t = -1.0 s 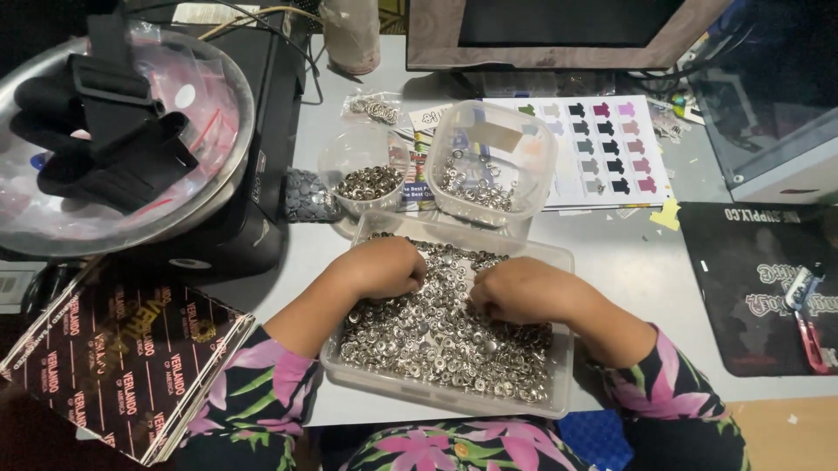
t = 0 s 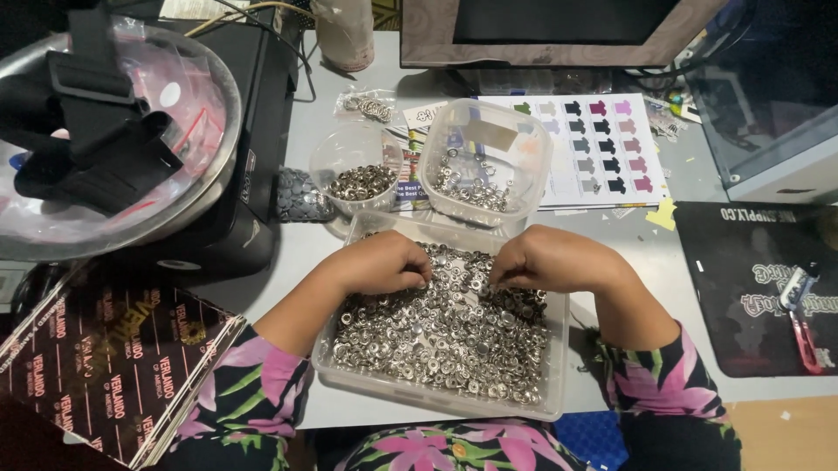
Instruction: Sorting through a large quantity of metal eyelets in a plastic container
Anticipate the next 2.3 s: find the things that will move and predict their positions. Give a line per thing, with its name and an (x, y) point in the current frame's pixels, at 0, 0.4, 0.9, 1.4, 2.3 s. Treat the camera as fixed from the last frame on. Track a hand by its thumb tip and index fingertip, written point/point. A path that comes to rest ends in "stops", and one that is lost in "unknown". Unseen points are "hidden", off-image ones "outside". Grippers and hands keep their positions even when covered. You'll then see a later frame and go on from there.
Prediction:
left hand: (424, 284)/(423, 284) (421, 285)/(424, 284) (411, 292)/(421, 285) (408, 283)/(418, 280) (402, 280)/(425, 270)
right hand: (497, 286)/(493, 287) (480, 317)/(466, 294) (496, 301)/(482, 310) (518, 273)/(501, 284) (529, 284)/(540, 298)

